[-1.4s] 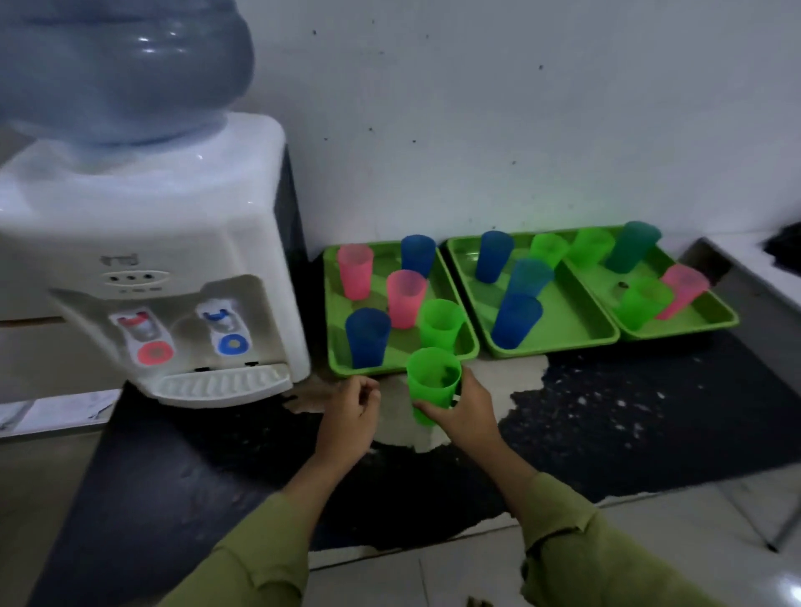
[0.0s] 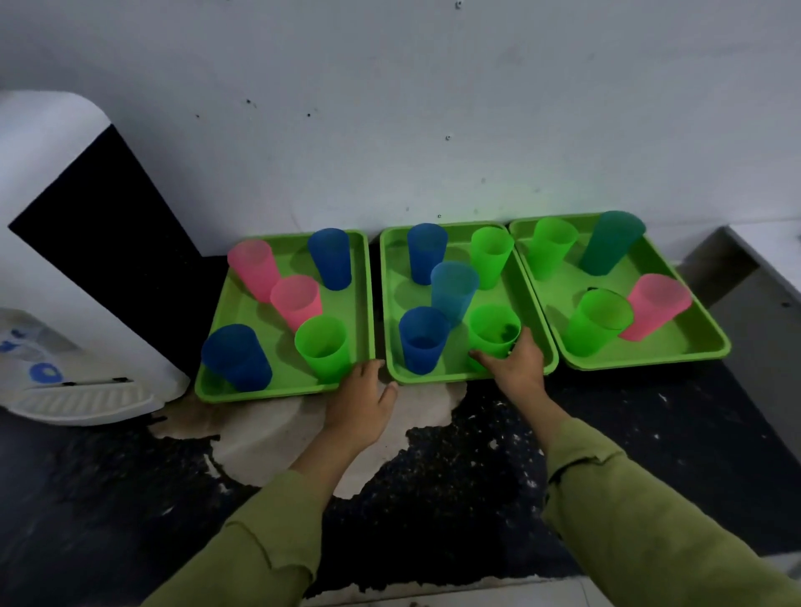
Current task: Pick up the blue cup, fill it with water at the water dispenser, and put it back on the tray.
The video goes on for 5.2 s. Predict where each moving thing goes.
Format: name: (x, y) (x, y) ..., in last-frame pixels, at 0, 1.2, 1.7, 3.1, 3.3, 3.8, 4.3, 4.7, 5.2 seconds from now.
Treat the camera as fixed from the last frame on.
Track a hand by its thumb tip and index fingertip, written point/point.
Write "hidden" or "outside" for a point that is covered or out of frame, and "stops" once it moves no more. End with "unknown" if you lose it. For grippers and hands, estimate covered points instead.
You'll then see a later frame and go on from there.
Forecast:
light blue plastic cup: (453, 290) (457, 288) (394, 240) (47, 433) (45, 418) (46, 392) (55, 386) (92, 377) (95, 377)
blue and white tap lever: (39, 365) (39, 365) (39, 365) (39, 365) (39, 365) (39, 365) (39, 365) (39, 365) outside
left hand: (394, 378)/(382, 356) (466, 296)/(438, 259) (413, 245)/(368, 210) (41, 417)/(26, 383) (47, 412)/(32, 376) (62, 400)/(34, 356) (51, 401)/(34, 353) (23, 360)/(36, 365) outside
right hand: (469, 353)/(506, 332) (490, 290)/(504, 278) (444, 264)/(460, 245) (74, 367)/(109, 326) (74, 368)/(105, 328) (81, 367)/(109, 332) (111, 397)/(136, 367) (51, 413)/(107, 366) (55, 411)/(105, 370)

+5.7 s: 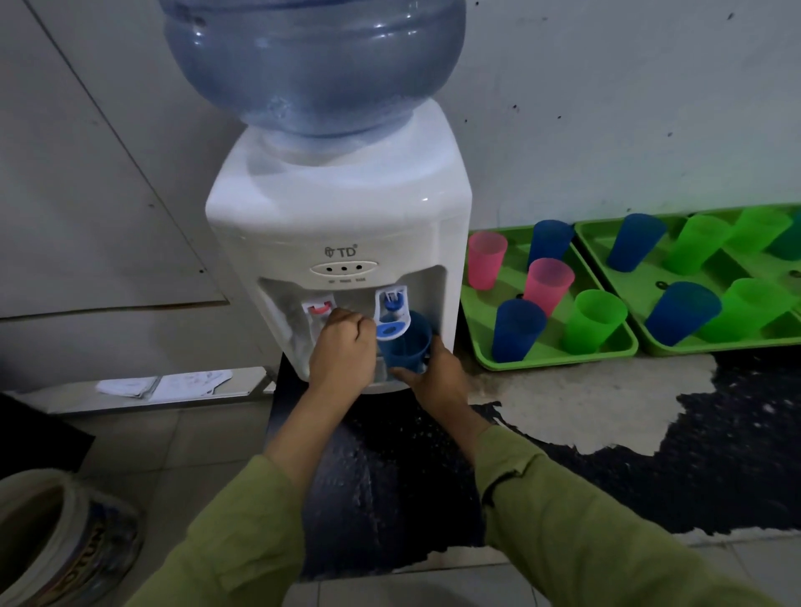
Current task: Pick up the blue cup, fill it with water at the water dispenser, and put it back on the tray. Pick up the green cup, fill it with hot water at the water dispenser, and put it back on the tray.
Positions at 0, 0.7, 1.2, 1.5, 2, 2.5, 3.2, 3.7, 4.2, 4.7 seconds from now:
light blue plastic cup: (407, 344) (406, 343) (408, 344) (409, 348) (410, 350) (418, 359) (523, 341) (695, 258) (719, 232) (670, 261)
left hand: (361, 318)/(368, 340) (365, 316)/(368, 336) (376, 317)/(380, 329) (385, 322)/(379, 342) (386, 318)/(378, 329) (377, 364)/(374, 354) (480, 387)/(480, 381) (653, 354)/(645, 343) (683, 346)/(646, 319) (681, 353)/(648, 315)
right hand: (391, 371)/(417, 342) (389, 371)/(417, 338) (389, 370)/(415, 333) (388, 371)/(414, 334) (390, 374)/(413, 337) (403, 385)/(425, 347) (511, 371)/(537, 326) (687, 283)/(710, 253) (715, 252)/(731, 226) (679, 280)/(676, 247)

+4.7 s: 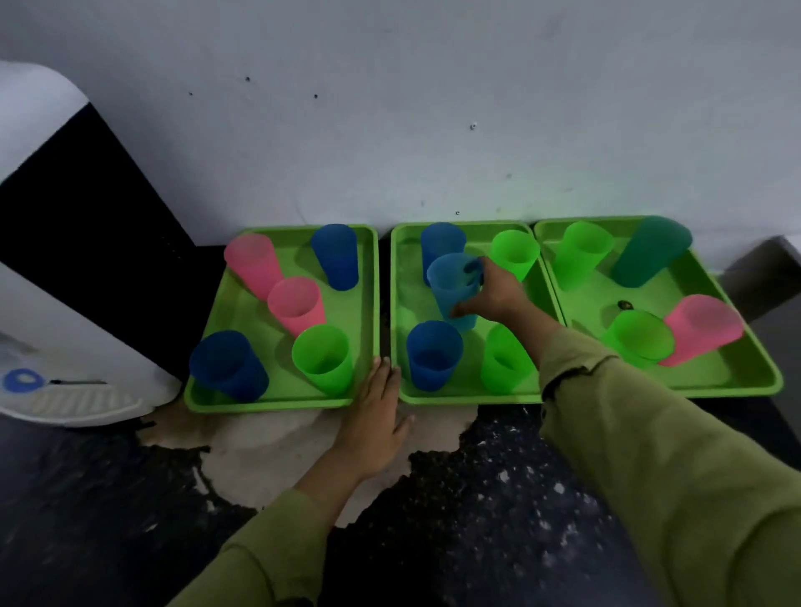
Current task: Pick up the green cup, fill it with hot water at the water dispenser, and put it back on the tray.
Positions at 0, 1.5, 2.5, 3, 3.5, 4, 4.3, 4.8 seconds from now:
light blue plastic cup: (454, 288) (468, 300) stops
green plastic cup: (513, 253) (510, 251) (304, 324) (103, 399) (25, 429) (8, 396) (16, 393) (4, 392)
left hand: (414, 407)/(396, 357) (409, 400)/(397, 356) (295, 389)/(262, 312) (68, 450)/(55, 384) outside outside outside outside
right hand: (451, 313)/(466, 270) (494, 254)/(537, 228) (245, 362)/(298, 270) outside/(84, 337) outside outside/(24, 339) (52, 426)/(81, 398) outside

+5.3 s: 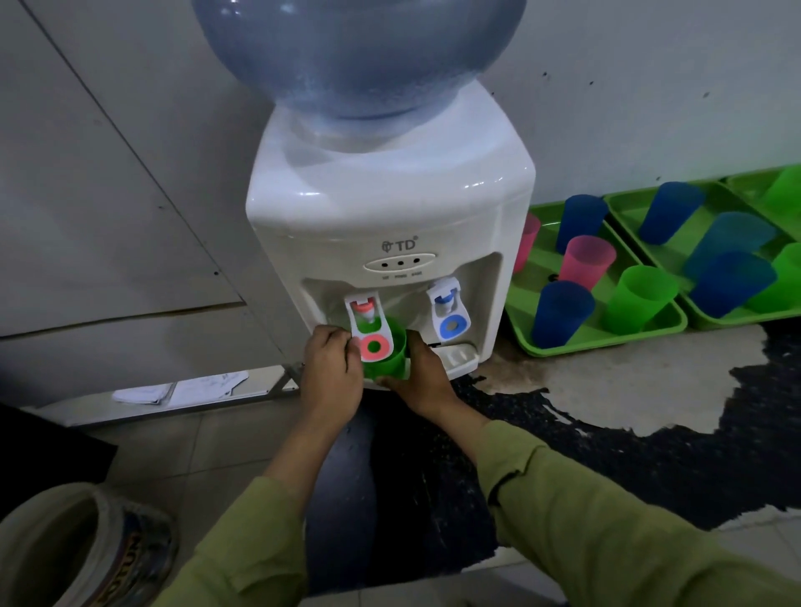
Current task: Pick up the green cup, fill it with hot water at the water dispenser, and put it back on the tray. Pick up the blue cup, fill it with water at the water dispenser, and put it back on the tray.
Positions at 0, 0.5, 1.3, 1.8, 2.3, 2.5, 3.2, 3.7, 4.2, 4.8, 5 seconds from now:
green plastic cup: (386, 350) (381, 350) (381, 349) (381, 349) (383, 349) (383, 349) (391, 356) (417, 391) (538, 376) (776, 234) (800, 181)
red and white tap lever: (372, 338) (365, 322) (365, 322) (367, 325) (371, 330) (373, 338) (374, 331) stops
left hand: (349, 341)/(353, 349) (342, 325)/(347, 344) (338, 325)/(349, 343) (346, 327)/(347, 349) (348, 332)/(350, 351) (354, 333)/(350, 355) (362, 344)/(351, 334) (428, 419)/(396, 364) (550, 397)/(527, 349) outside/(749, 205) outside/(772, 152)
right hand: (377, 378)/(394, 335) (374, 380)/(395, 337) (374, 380)/(395, 337) (373, 381)/(395, 338) (375, 380)/(394, 337) (374, 380)/(393, 337) (382, 377)/(397, 341) (409, 422)/(420, 372) (554, 403)/(557, 350) (788, 252)/(779, 240) outside

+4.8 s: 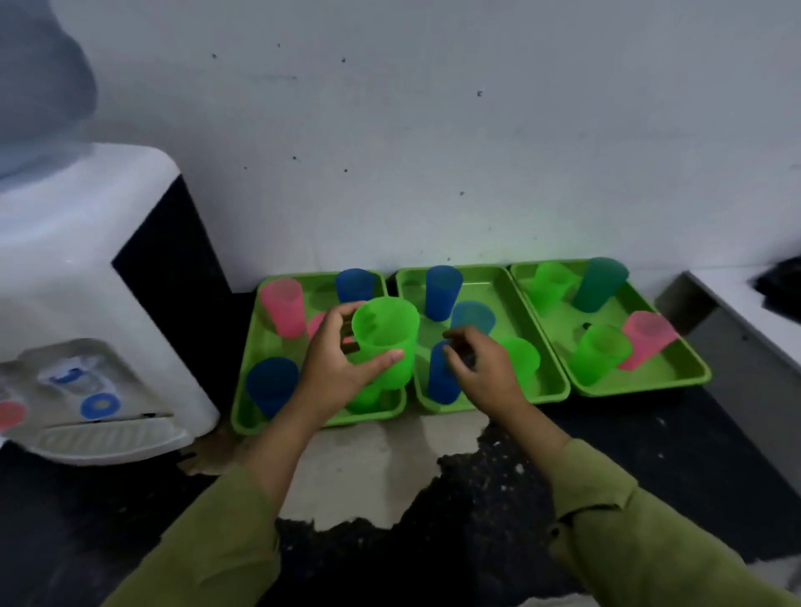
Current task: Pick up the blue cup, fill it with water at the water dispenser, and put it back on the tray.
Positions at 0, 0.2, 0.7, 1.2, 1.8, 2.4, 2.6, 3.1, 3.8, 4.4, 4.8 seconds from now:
green plastic cup: (386, 340) (447, 288) (496, 251) (500, 288) stops
dark blue plastic cup: (442, 292) (442, 292) (442, 292) (442, 292) (442, 292) (445, 277) (438, 257) (354, 311) (176, 435) (154, 417) (146, 417)
left hand: (401, 355)/(371, 310) (462, 297)/(428, 259) (510, 253)/(480, 227) (508, 298)/(491, 265) (487, 273)/(480, 252) (461, 279)/(435, 253) (454, 258)/(426, 228) (367, 314)/(345, 263) (79, 429)/(61, 418) (71, 403)/(77, 395) (79, 400)/(83, 401)
right hand: (447, 352)/(446, 339) (497, 301)/(498, 291) (526, 309)/(527, 291) (519, 325)/(524, 300) (521, 318)/(524, 301) (522, 307)/(526, 289) (504, 290)/(509, 265) (342, 345)/(368, 293) (140, 472)/(175, 427) (107, 455)/(162, 411) (99, 450)/(145, 408)

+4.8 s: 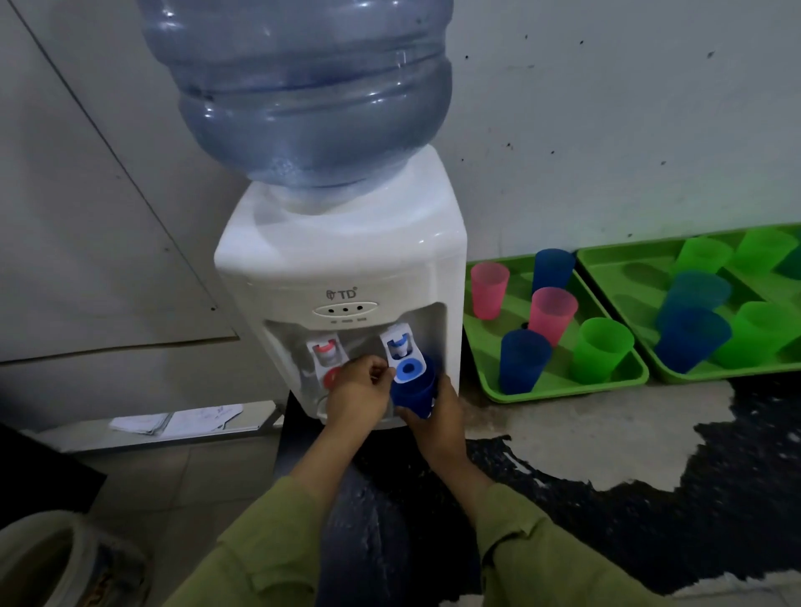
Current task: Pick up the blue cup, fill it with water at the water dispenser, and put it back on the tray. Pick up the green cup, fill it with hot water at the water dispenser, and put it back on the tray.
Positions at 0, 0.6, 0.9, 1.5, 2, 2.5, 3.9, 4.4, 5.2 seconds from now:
dark blue plastic cup: (416, 386) (410, 390) (407, 389) (406, 388) (406, 388) (406, 388) (420, 404) (497, 408) (787, 197)
left hand: (389, 366)/(386, 367) (385, 373)/(384, 387) (369, 354)/(372, 378) (368, 354)/(371, 377) (370, 358)/(372, 379) (372, 362)/(376, 381) (377, 382)/(377, 389) (434, 397)/(431, 407) (631, 272)/(623, 271)
right hand: (397, 411)/(423, 376) (398, 412)/(417, 373) (397, 410)/(417, 373) (399, 411)/(418, 373) (398, 412)/(418, 372) (399, 412)/(418, 372) (410, 426)/(436, 388) (468, 417)/(500, 379) (665, 253)/(691, 224)

